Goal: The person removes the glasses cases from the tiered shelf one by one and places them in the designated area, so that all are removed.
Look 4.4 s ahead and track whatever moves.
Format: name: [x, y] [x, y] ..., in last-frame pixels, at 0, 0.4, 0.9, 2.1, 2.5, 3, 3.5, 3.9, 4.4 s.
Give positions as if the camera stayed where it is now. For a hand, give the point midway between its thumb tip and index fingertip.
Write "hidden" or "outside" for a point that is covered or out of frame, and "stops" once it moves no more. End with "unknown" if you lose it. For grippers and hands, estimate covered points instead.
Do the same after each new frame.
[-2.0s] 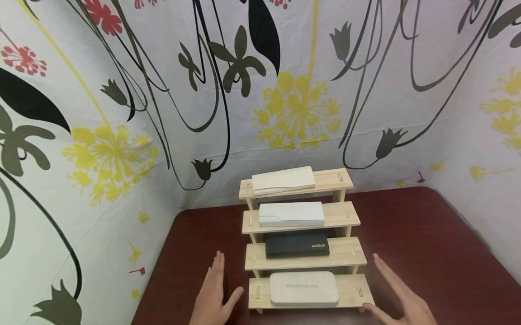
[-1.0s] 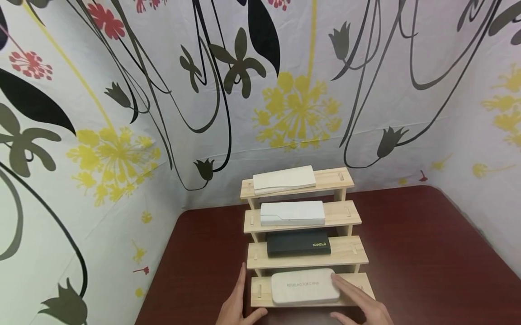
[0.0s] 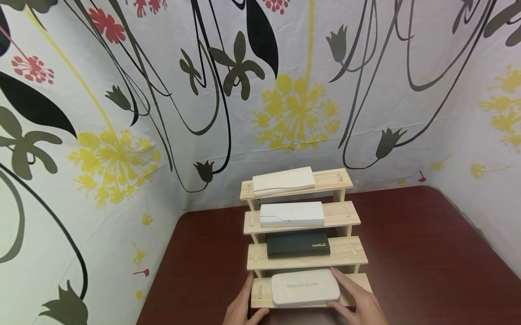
cream rounded glasses case with lettering: [305, 287] [305, 287] [305, 287] [306, 288] [307, 287] [308, 287] [315, 286] [321, 286] [336, 282]
right hand: [334, 285] [334, 286] [333, 286] [333, 289] [334, 288] [334, 288] [342, 286] [349, 287] [365, 282]

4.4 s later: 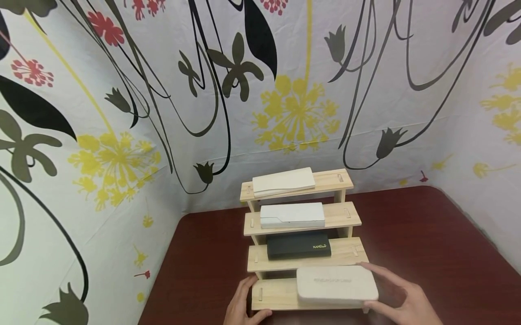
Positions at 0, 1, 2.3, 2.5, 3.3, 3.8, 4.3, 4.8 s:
cream rounded glasses case with lettering: [336, 283] [369, 265] [384, 244] [384, 243] [397, 236] [404, 225] [409, 217] [405, 215]
right hand: [366, 283] [403, 267] [420, 247] [421, 247] [436, 239] [444, 230] [448, 222] [437, 217]

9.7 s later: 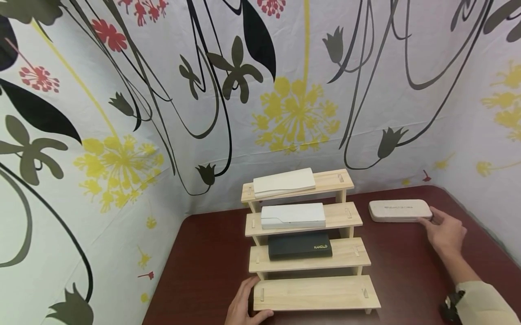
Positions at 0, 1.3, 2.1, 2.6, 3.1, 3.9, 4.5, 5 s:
left hand: [272, 292] [272, 292] [264, 281] [256, 263] [262, 255] stops
right hand: [432, 213] [442, 213] [410, 208] [375, 227] [357, 244] [341, 250] [329, 245] [327, 244]

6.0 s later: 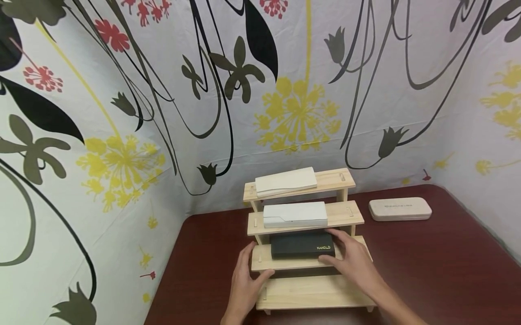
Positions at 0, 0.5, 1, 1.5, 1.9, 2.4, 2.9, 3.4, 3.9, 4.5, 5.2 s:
black glasses case with gold logo: [302, 245] [303, 246] [303, 247] [303, 248] [304, 250] [305, 251] [307, 250] [310, 250] [315, 250] [323, 251] [341, 250]
right hand: [327, 243] [328, 244] [327, 246] [330, 248] [330, 251] [331, 253] [335, 250] [338, 250] [345, 250] [358, 252] [378, 251]

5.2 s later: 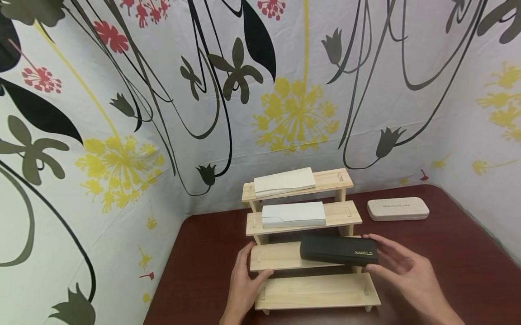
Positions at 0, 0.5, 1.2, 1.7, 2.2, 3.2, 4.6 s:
black glasses case with gold logo: [339, 250] [361, 247] [388, 245] [400, 245] [403, 239] [402, 235] [406, 232]
right hand: [375, 251] [399, 249] [427, 247] [439, 246] [441, 240] [436, 234] [437, 233]

